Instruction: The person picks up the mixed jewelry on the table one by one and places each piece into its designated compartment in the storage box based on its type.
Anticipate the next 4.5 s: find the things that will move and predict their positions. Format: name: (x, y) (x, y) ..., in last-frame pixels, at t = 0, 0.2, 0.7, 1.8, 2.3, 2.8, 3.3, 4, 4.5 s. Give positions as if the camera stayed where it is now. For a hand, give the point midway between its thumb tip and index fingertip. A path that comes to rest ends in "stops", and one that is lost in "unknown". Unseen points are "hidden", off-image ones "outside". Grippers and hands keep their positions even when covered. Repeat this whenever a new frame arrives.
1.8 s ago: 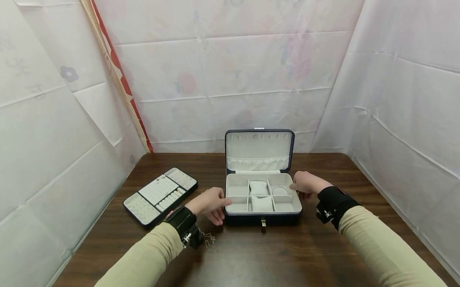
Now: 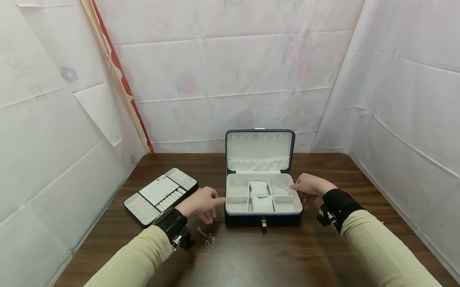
left hand: (216, 204) (212, 204) (204, 207) (200, 216) (203, 227) (202, 231) (202, 230) (199, 229) (198, 229)

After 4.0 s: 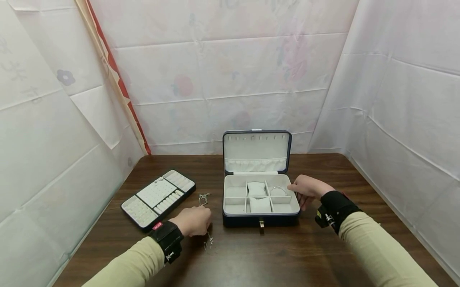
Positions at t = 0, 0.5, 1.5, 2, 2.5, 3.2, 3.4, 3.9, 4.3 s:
thin silver pendant necklace: (208, 240) (209, 241) (208, 237) (209, 234) (208, 233) (209, 223) (209, 218) (210, 205) (215, 190)
left hand: (197, 230) (196, 230) (201, 222) (201, 216) (202, 212) (203, 197) (203, 192) (203, 181) (207, 172)
right hand: (285, 195) (285, 195) (285, 195) (285, 195) (285, 195) (285, 195) (285, 195) (288, 191) (286, 173)

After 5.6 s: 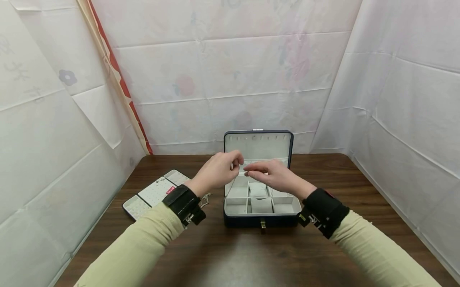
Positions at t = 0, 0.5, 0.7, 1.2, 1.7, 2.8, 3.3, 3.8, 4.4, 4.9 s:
thin silver pendant necklace: (233, 184) (233, 186) (234, 187) (240, 189) (241, 192) (240, 197) (241, 197) (243, 196) stops
left hand: (233, 167) (235, 170) (235, 169) (241, 173) (241, 176) (236, 181) (235, 182) (237, 181) (235, 184) (233, 183)
right hand: (241, 172) (237, 176) (238, 173) (238, 182) (238, 185) (244, 185) (240, 183) (242, 180) (243, 177) (247, 174)

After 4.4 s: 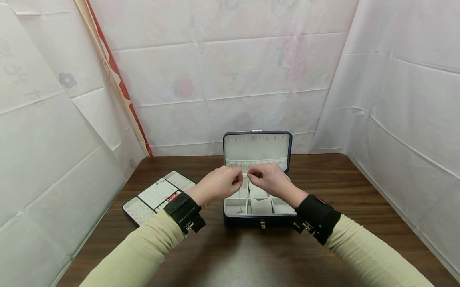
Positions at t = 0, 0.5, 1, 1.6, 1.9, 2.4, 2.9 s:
thin silver pendant necklace: (243, 195) (243, 193) (243, 192) (244, 192) (245, 192) (247, 192) (251, 187)
left hand: (234, 184) (232, 183) (231, 182) (228, 179) (227, 179) stops
right hand: (243, 177) (246, 175) (250, 173) (254, 173) (256, 172) (264, 169) (265, 162)

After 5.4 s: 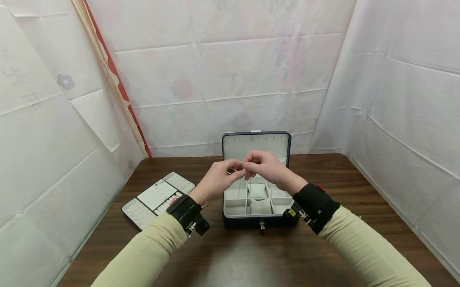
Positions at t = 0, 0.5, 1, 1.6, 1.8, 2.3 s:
left hand: (240, 171) (238, 172) (234, 167) (231, 165) stops

